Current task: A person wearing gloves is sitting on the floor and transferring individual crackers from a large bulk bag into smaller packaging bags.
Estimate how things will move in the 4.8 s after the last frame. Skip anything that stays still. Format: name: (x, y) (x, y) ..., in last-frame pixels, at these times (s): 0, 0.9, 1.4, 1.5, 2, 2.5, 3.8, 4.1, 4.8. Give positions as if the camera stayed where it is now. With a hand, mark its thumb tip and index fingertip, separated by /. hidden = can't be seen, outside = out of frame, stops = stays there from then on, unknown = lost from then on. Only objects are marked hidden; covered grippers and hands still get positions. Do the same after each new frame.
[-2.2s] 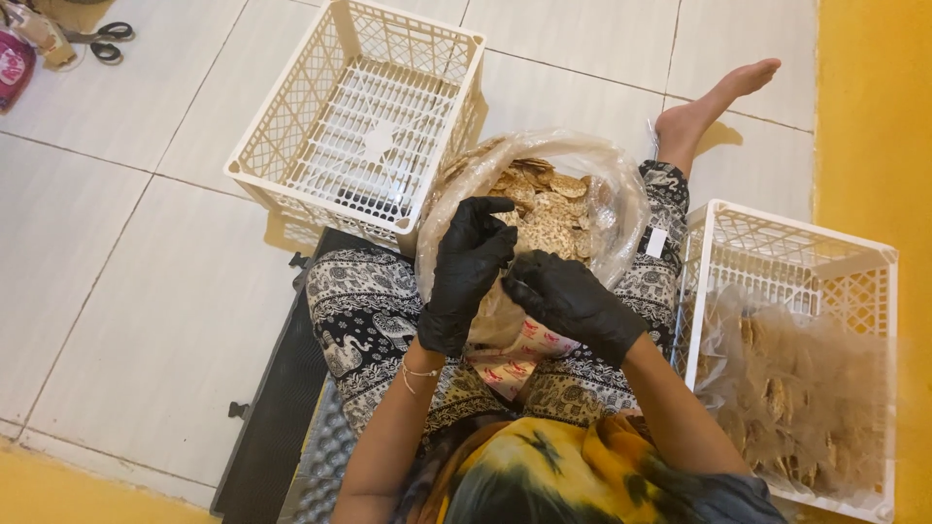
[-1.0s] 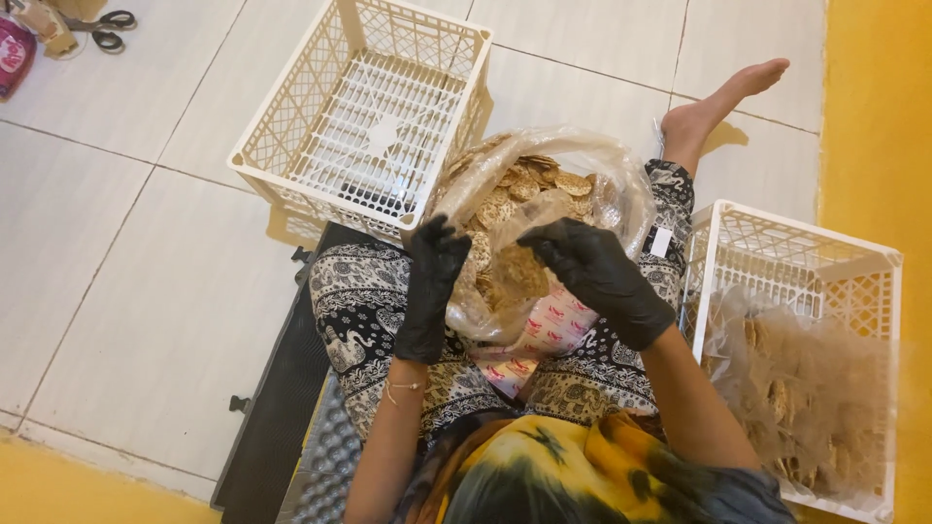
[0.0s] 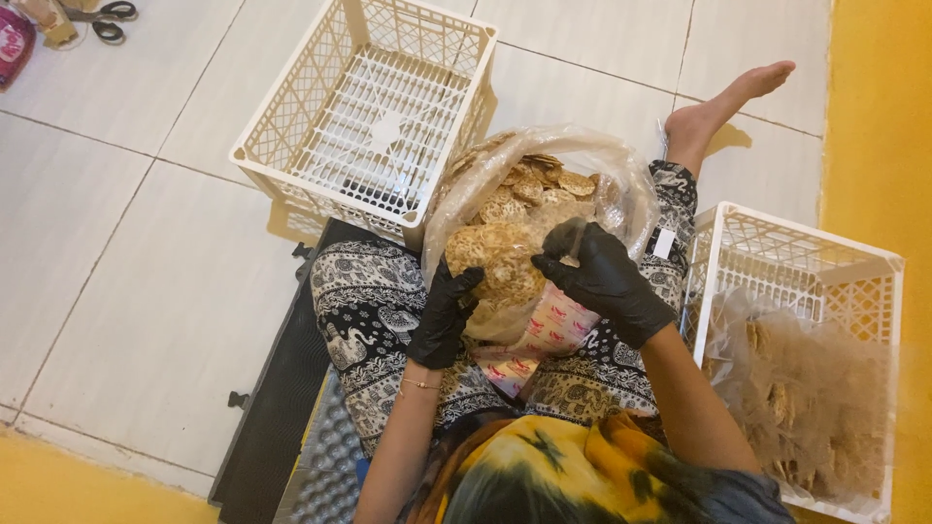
small clear bag of crackers: (502, 255) (480, 243) (464, 243) (469, 243) (491, 233) (473, 222) (455, 235) (450, 243) (441, 238)
left hand: (469, 268)/(448, 252) (462, 279)/(430, 238) (464, 288)/(430, 245) (459, 288)/(431, 247) (466, 282)/(455, 246) (466, 269)/(450, 236) (463, 274)/(447, 242) (464, 288)/(437, 249) (465, 287)/(429, 243)
right hand: (536, 266)/(544, 259) (535, 247)/(534, 243) (603, 199)/(594, 190) (598, 212)/(590, 206) (595, 246)/(587, 237) (578, 239)/(588, 218) (519, 156)/(530, 146) (517, 140)/(533, 140) (565, 182)/(576, 178)

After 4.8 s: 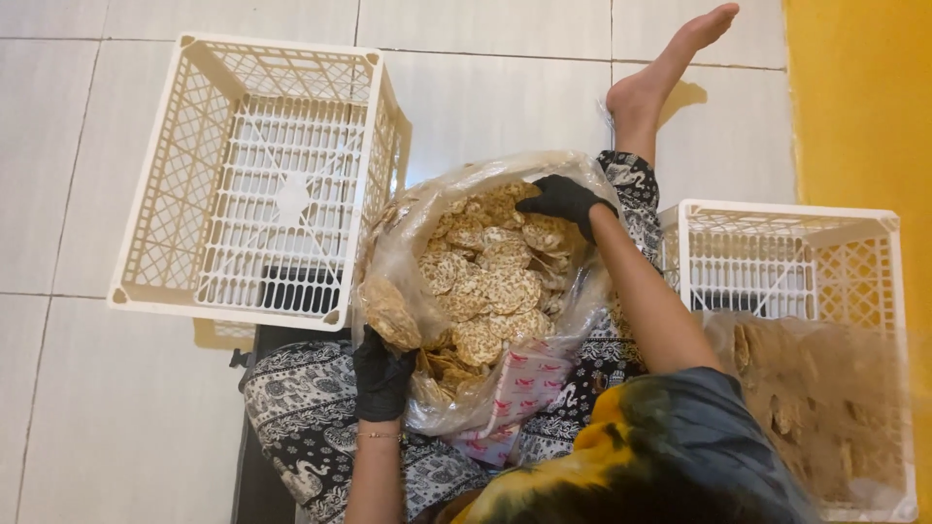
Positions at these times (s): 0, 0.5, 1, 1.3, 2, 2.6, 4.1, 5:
small clear bag of crackers: (396, 304) (400, 303) (397, 307) (389, 305) (334, 292) (325, 292) (412, 288) (435, 288)
round speckled cracker: hidden hidden hidden hidden hidden hidden (507, 239) (545, 224)
left hand: (435, 352)/(385, 313) (436, 349)/(385, 308) (425, 346)/(400, 315) (438, 343)/(385, 310) (399, 317)/(360, 300) (392, 316)/(347, 298) (394, 319)/(371, 300) (408, 320)/(383, 298)
right hand: (516, 209)/(529, 194) (484, 217)/(473, 207) (481, 237)/(485, 222) (493, 218)/(486, 202) (392, 222)/(405, 233) (404, 226)/(418, 219) (501, 228)/(491, 211) (547, 222)/(554, 198)

